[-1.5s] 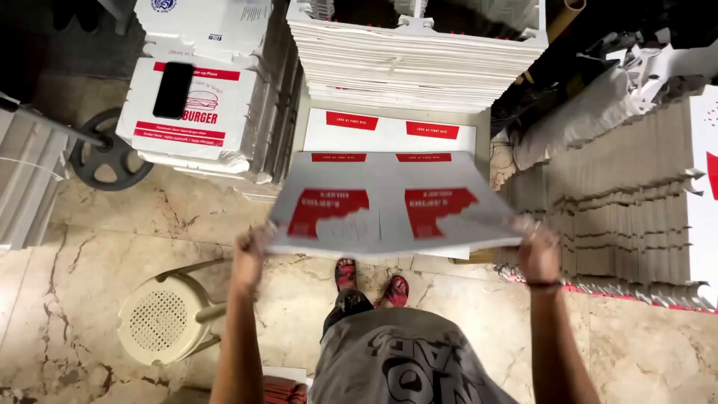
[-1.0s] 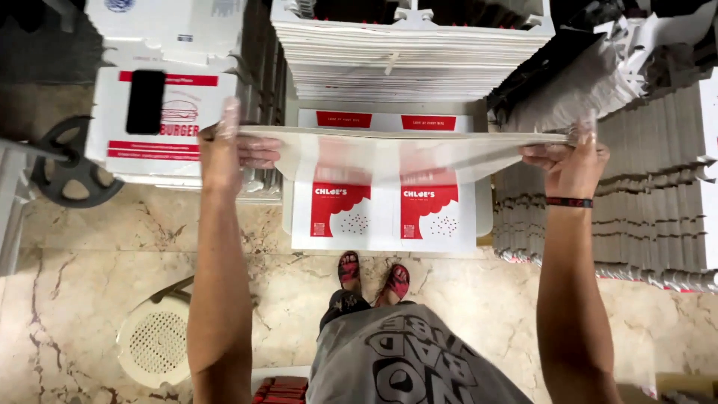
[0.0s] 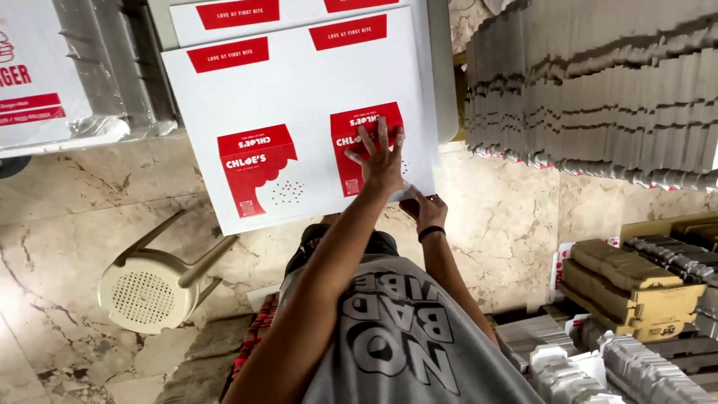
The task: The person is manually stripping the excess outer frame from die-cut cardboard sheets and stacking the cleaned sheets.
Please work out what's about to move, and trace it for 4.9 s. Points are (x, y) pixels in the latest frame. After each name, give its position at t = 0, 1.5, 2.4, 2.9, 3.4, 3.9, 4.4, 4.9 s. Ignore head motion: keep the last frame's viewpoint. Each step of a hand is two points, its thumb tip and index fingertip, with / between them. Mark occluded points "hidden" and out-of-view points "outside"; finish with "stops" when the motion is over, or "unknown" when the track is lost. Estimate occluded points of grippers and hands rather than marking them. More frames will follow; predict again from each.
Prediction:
left hand: (398, 184)/(401, 129) (387, 166)/(402, 128) (401, 115)/(376, 70) (394, 119)/(374, 71) (395, 108)/(401, 78) (406, 109)/(404, 70) (388, 115)/(398, 90) (339, 167)/(352, 122)
right hand: (410, 187)/(416, 196) (433, 180)/(430, 182) (420, 109)/(402, 130) (436, 90)/(422, 130) (402, 64)/(416, 96) (396, 55)/(408, 70) (451, 35)/(446, 52) (344, 195)/(340, 202)

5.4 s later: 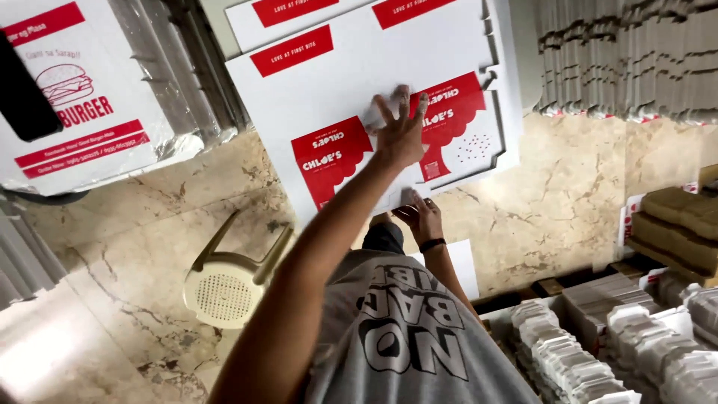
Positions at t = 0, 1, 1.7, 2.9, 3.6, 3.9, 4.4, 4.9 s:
bunch of red and white die-cut cardboard sheets: (376, 107) (380, 117) (376, 108) (391, 108) (367, 102) (367, 101) (385, 107) (388, 116)
left hand: (425, 148)/(424, 97) (343, 200)/(349, 138) (287, 192)/(266, 190) (296, 167)/(308, 169) (256, 145)/(284, 171) (252, 137)/(282, 150) (283, 156)/(300, 160) (292, 200)/(270, 194)
right hand: (413, 192)/(415, 202) (358, 207)/(360, 222) (320, 239)/(322, 250) (284, 159)/(314, 170) (305, 159)/(320, 164) (291, 141)/(305, 141) (347, 128)/(353, 140) (387, 161)/(424, 171)

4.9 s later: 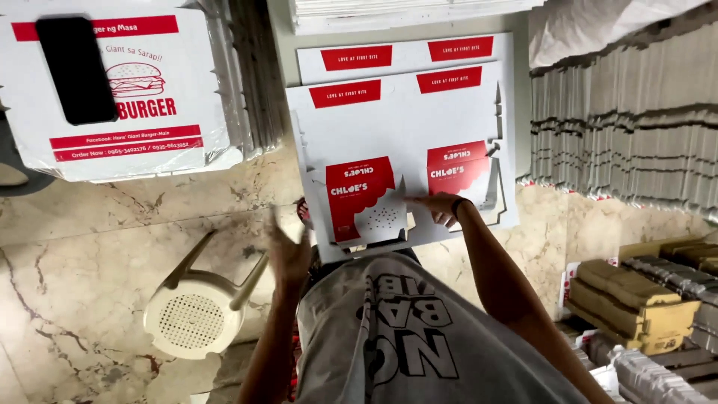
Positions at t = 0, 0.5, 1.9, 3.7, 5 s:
left hand: (329, 215)/(301, 207) (392, 161)/(364, 125) (364, 243)/(353, 247) (425, 151)/(422, 159) (377, 225)/(372, 210)
right hand: (403, 195)/(427, 209) (409, 173)/(399, 191) (414, 182)/(406, 186) (426, 166)/(437, 175) (469, 219)/(465, 236)

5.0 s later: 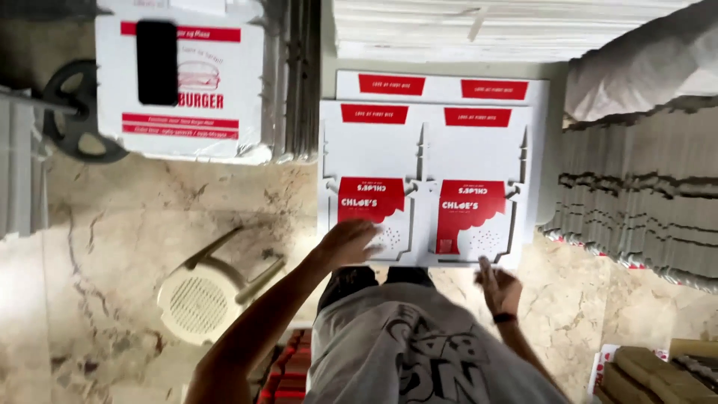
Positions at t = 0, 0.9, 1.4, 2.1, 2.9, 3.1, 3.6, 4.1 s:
bunch of red and white die-cut cardboard sheets: (424, 182) (438, 219) (459, 195) (415, 177) (417, 162) (425, 157) (409, 161) (419, 159)
left hand: (381, 247)/(380, 232) (488, 180)/(482, 178) (397, 251)/(395, 252) (405, 247)/(412, 249) (510, 230)/(494, 184) (501, 229)/(497, 185) (487, 238)/(492, 195) (505, 234)/(502, 189)
right hand: (477, 262)/(472, 279) (465, 289)/(463, 282) (504, 139)/(501, 133) (517, 250)/(513, 247) (496, 247)/(499, 254) (501, 241)/(499, 244) (492, 245)/(497, 246) (513, 232)/(502, 247)

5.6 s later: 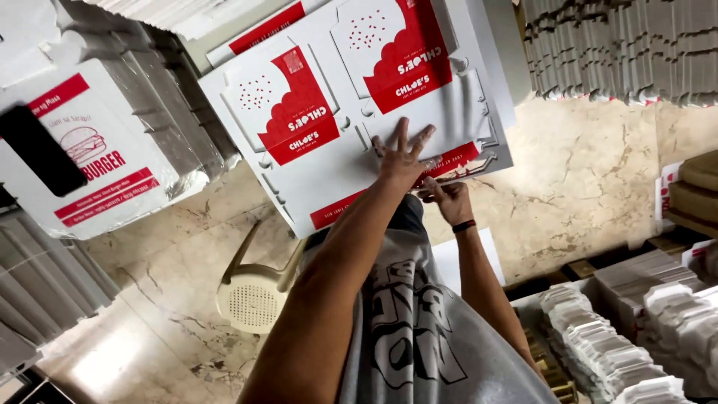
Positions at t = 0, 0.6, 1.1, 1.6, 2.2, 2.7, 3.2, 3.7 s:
bunch of red and white die-cut cardboard sheets: (353, 107) (352, 110) (353, 109) (351, 107) (346, 111) (347, 117) (375, 110) (356, 126)
red and white cut-out box blanks: hidden hidden hidden hidden hidden (410, 89) (420, 90) (461, 87)
left hand: (404, 170)/(425, 162) (404, 163)/(429, 157) (401, 155)/(435, 149) (407, 152)/(441, 134) (405, 162)/(444, 127) (467, 177)/(467, 152) (495, 171)/(482, 165) (469, 195)/(454, 196)
right hand: (422, 176)/(429, 198) (396, 192)/(400, 206) (381, 180)/(389, 195) (393, 183)/(395, 195) (388, 185)/(388, 214) (511, 134)/(494, 140) (491, 140)/(469, 158) (529, 123)/(523, 135)

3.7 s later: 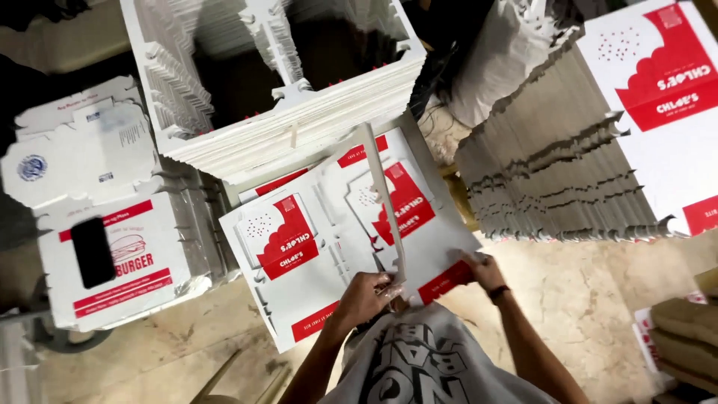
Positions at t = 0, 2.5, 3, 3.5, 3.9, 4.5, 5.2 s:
bunch of red and white die-cut cardboard sheets: (325, 238) (328, 209) (314, 215) (332, 225) (343, 226) (347, 229) (349, 228)
left hand: (404, 291)/(396, 294) (282, 360)/(275, 381) (279, 329)/(270, 324) (284, 308)/(264, 310) (350, 280)/(322, 248) (355, 286)/(335, 255) (357, 289)/(335, 253)

